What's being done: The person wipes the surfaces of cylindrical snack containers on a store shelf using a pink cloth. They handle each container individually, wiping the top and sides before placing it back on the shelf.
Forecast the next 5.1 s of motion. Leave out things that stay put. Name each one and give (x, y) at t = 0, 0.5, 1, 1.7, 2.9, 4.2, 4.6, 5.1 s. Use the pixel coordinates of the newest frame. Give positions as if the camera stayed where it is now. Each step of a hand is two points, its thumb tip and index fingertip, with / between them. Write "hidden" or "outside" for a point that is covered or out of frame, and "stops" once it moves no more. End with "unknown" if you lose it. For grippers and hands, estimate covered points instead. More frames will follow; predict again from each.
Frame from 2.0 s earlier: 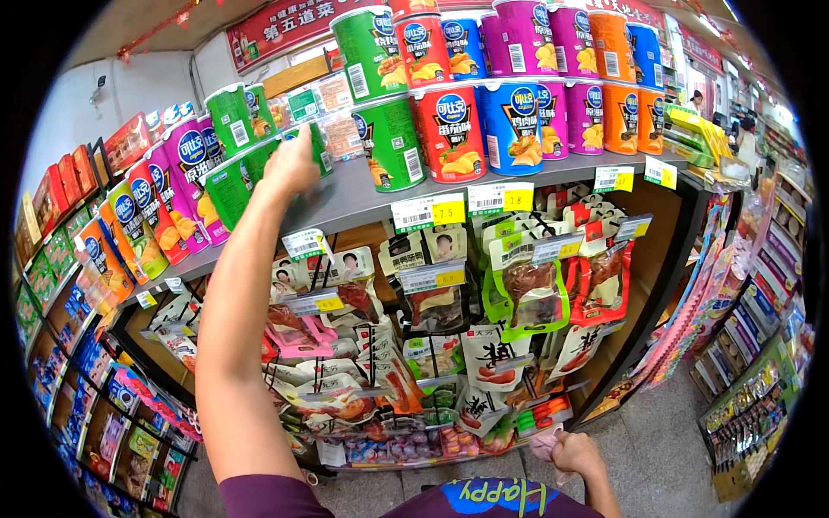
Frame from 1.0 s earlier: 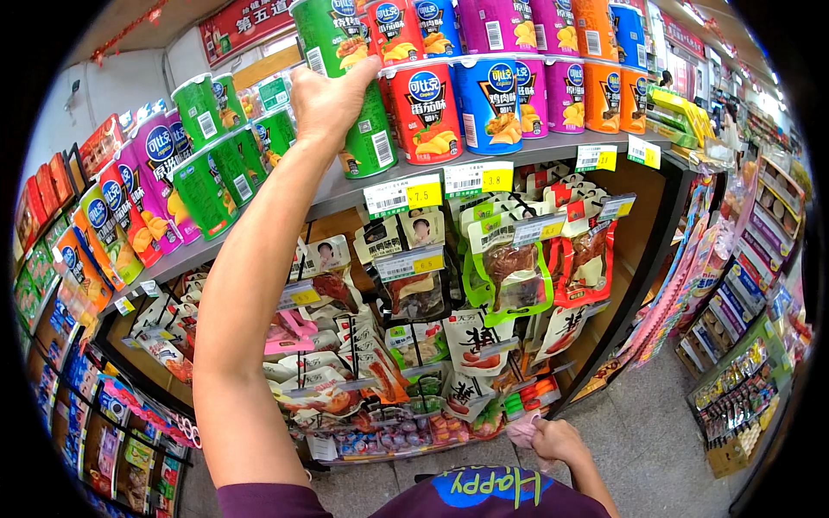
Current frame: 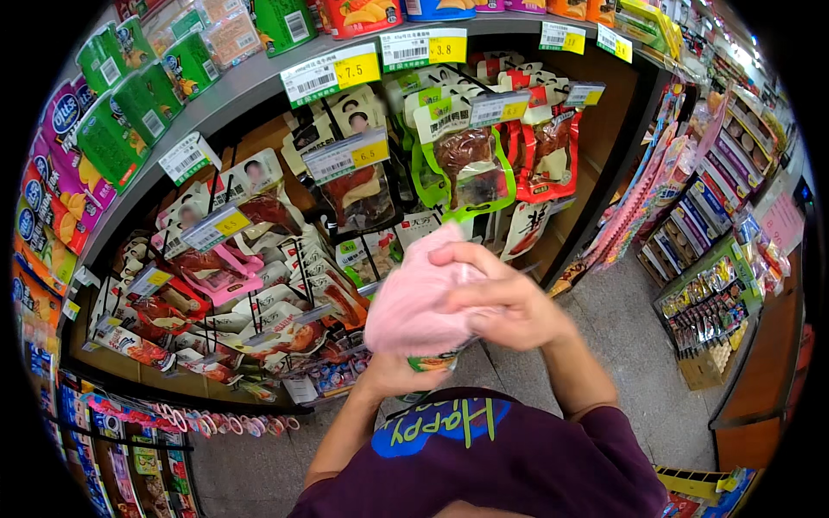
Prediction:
pink cloth: (417, 300) (414, 298) (468, 308) (484, 295) (474, 292) (338, 325) (342, 370) (504, 301)
stack of two green chip cans: (430, 361) (428, 367) (411, 351) (161, 52) (169, 41) stops
green chip can: (282, 23) (282, 23) (282, 23) (282, 23) (282, 23) hidden hidden (162, 320)
left hand: (446, 371)/(433, 309) (444, 375)/(424, 309) (436, 377)/(406, 325) outside/(132, 11) (278, 10)/(250, 26) (427, 358)/(403, 302) (393, 363)/(372, 322) (190, 340)/(129, 276)
right hand: (472, 316)/(448, 297) (447, 329)/(440, 298) (486, 313)/(499, 293) (497, 309)/(500, 288) (488, 303)/(488, 287) (393, 348)/(354, 311) (371, 373)/(358, 359) (475, 329)/(487, 322)

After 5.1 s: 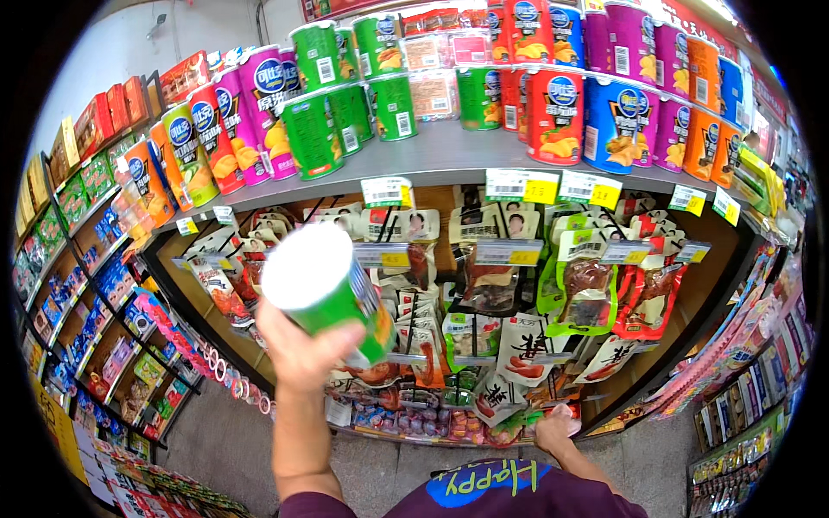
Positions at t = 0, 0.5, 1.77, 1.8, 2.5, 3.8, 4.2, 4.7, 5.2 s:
pink cloth: (565, 417) (543, 435) (551, 430) (551, 431) (541, 391) (537, 395) (567, 389) (496, 66) (465, 129)
green chip can: (330, 295) (398, 114) (385, 112) stops
green chip can: (481, 98) (481, 98) (483, 101) (483, 102) (478, 365) (335, 112) (351, 117) (351, 130) (351, 130)
left hand: (354, 323)/(310, 246) (414, 104)/(363, 73) (499, 101)/(478, 91) (499, 102)/(480, 92) (494, 393)/(473, 335) (368, 102)/(325, 87) (376, 125)/(330, 90) (449, 211)/(426, 166) (462, 223)/(438, 167)
right hand: (529, 430)/(542, 429) (554, 438)/(556, 435) (559, 433)/(558, 433) (558, 432)/(558, 432) (558, 385)/(547, 372) (553, 395)/(542, 383) (591, 388)/(575, 385) outside/(495, 11) (450, 104)/(467, 102)

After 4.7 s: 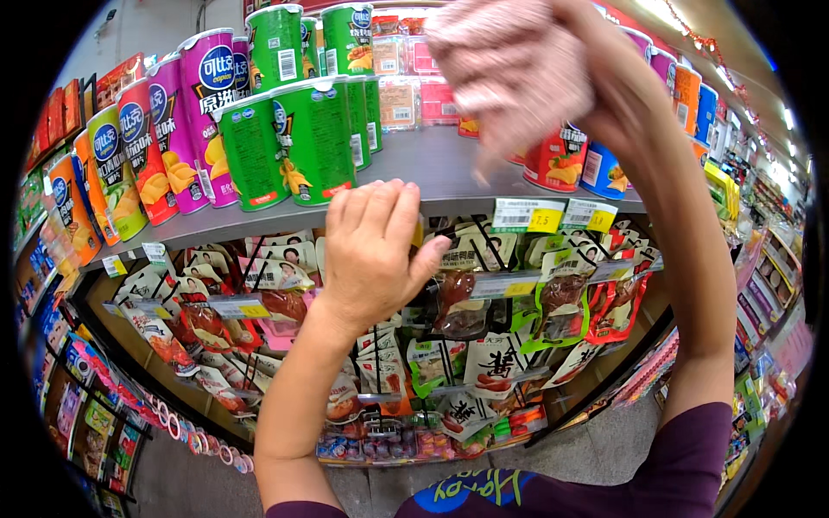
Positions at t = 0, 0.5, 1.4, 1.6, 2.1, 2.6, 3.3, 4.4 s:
pink cloth: (508, 78) (431, 143) (481, 137) (486, 143) (475, 150) (476, 157) (502, 216) hidden
left hand: (436, 243)/(413, 190) (453, 257)/(427, 192) (453, 267)/(431, 196) (459, 266)/(437, 195) (446, 266)/(424, 194) (433, 266)/(418, 194) (425, 239)/(406, 191) (407, 211)/(389, 189)
right hand: outside/(513, 16) (416, 115)/(433, 113) (450, 133)/(453, 132) (455, 139)/(460, 139) (457, 120)/(456, 121) (431, 148)/(436, 147) (456, 191)/(467, 189) (582, 453)/(584, 451)

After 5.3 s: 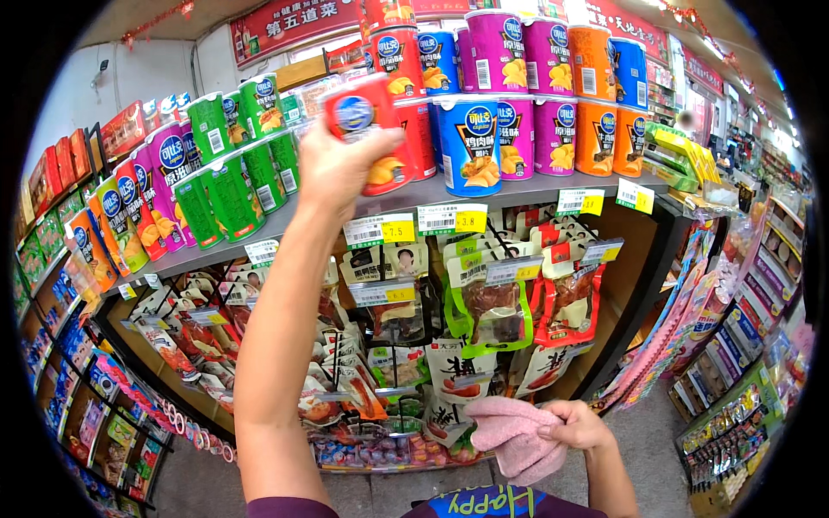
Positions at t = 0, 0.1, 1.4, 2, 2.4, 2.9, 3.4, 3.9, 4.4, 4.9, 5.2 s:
pink cloth: (518, 438) (522, 429) (358, 185) (349, 234) (338, 269) (227, 245) (216, 270) (237, 271) (254, 384) (333, 446) (384, 439)
red chip can: (369, 135) (322, 157) (284, 454) (337, 446) (335, 458) (294, 478) (250, 500) (268, 464) (295, 454) (302, 434) (309, 416)
left hand: (400, 137)/(370, 115) (351, 166)/(320, 135) (313, 469)/(274, 439) (372, 471)/(324, 422) (371, 483)/(321, 436) (330, 494)/(276, 461) (279, 505)/(246, 494) (299, 478)/(260, 455) (329, 472)/(284, 436) (386, 465)/(348, 422) (418, 463)/(393, 418)
right hand: (538, 432)/(533, 423) (543, 418)/(538, 406) (317, 183)/(347, 179) (311, 182)/(317, 189) (300, 207)/(276, 195) (171, 199)/(163, 194) (167, 259)/(163, 253) (187, 267)/(194, 259) (230, 358)/(223, 350) (361, 451)/(326, 428) (394, 436)/(366, 411)

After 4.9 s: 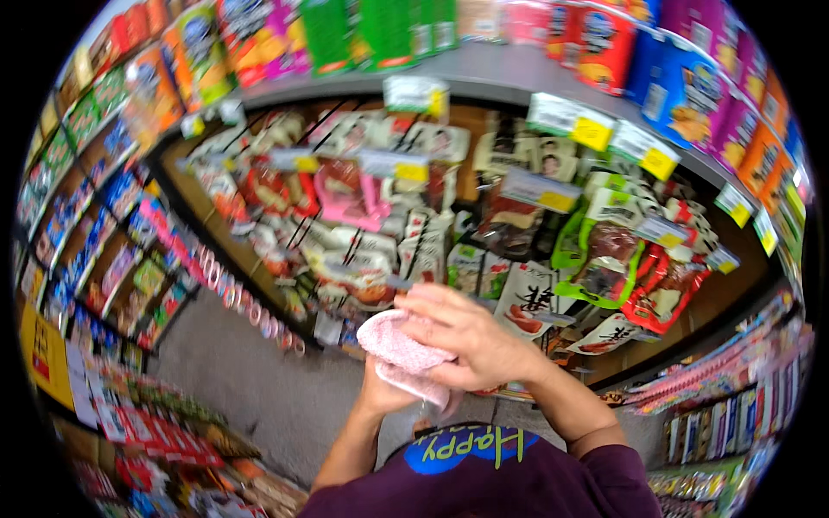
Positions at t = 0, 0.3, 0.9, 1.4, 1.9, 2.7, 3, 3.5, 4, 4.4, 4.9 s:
pink cloth: (404, 352) (465, 359) (569, 379) (571, 397) (570, 382) (587, 376) (585, 379) (594, 369) (594, 332) (548, 364) (549, 377)
red chip can: (383, 324) (406, 304) (478, 239) (470, 26) (477, 14) hidden hidden (490, 23) stops
stack of two red chip cans: hidden hidden hidden hidden hidden outside outside (516, 18) (512, 357) (489, 379) (478, 386)
left hand: (446, 387)/(421, 324) (477, 393)/(474, 335) (538, 309)/(506, 178) (494, 40)/(467, 21) (499, 36)/(494, 29) outside outside (499, 29)/outside (505, 397)/(507, 339) (501, 401)/(503, 353) (497, 413)/(507, 360)
right hand: (433, 366)/(405, 329) (476, 358)/(457, 320) (586, 373)/(586, 345) (586, 395)/(588, 369) (588, 384)/(585, 359) (599, 384)/(605, 357) (599, 387)/(603, 362) (602, 376)/(608, 348) (595, 349)/(595, 309) (552, 346)/(543, 317) (543, 377)/(544, 335)

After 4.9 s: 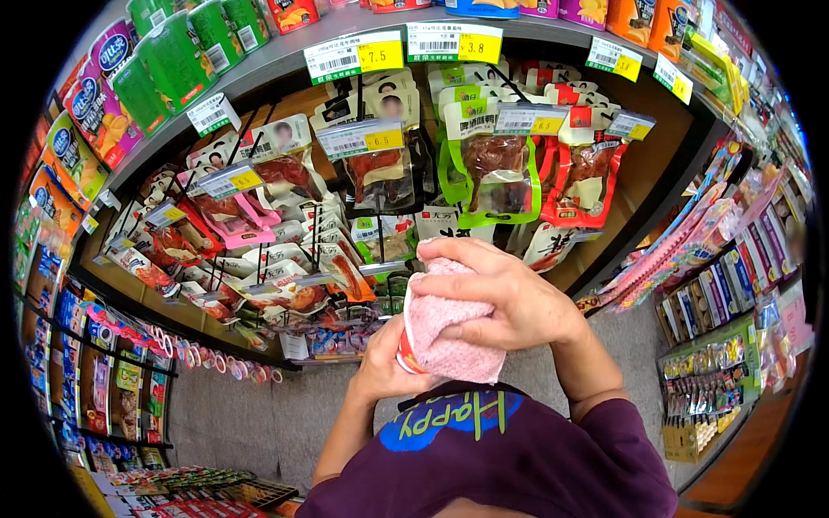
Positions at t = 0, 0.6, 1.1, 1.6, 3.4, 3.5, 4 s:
pink cloth: (453, 324) (510, 258) (425, 334) (443, 307) (485, 331) (485, 329) (490, 322)
stack of two red chip cans: (408, 352) (413, 336) (413, 389) (420, 366) outside outside outside
left hand: (441, 372)/(426, 316) (416, 379)/(406, 322) (432, 371)/(423, 317) (429, 380)/(425, 331) outside outside outside
right hand: (450, 325)/(425, 282) (513, 238)/(501, 211) (434, 319)/(416, 294) (436, 260)/(415, 262) (486, 337)/(490, 289) (487, 337)/(491, 290) (493, 332)/(497, 287)

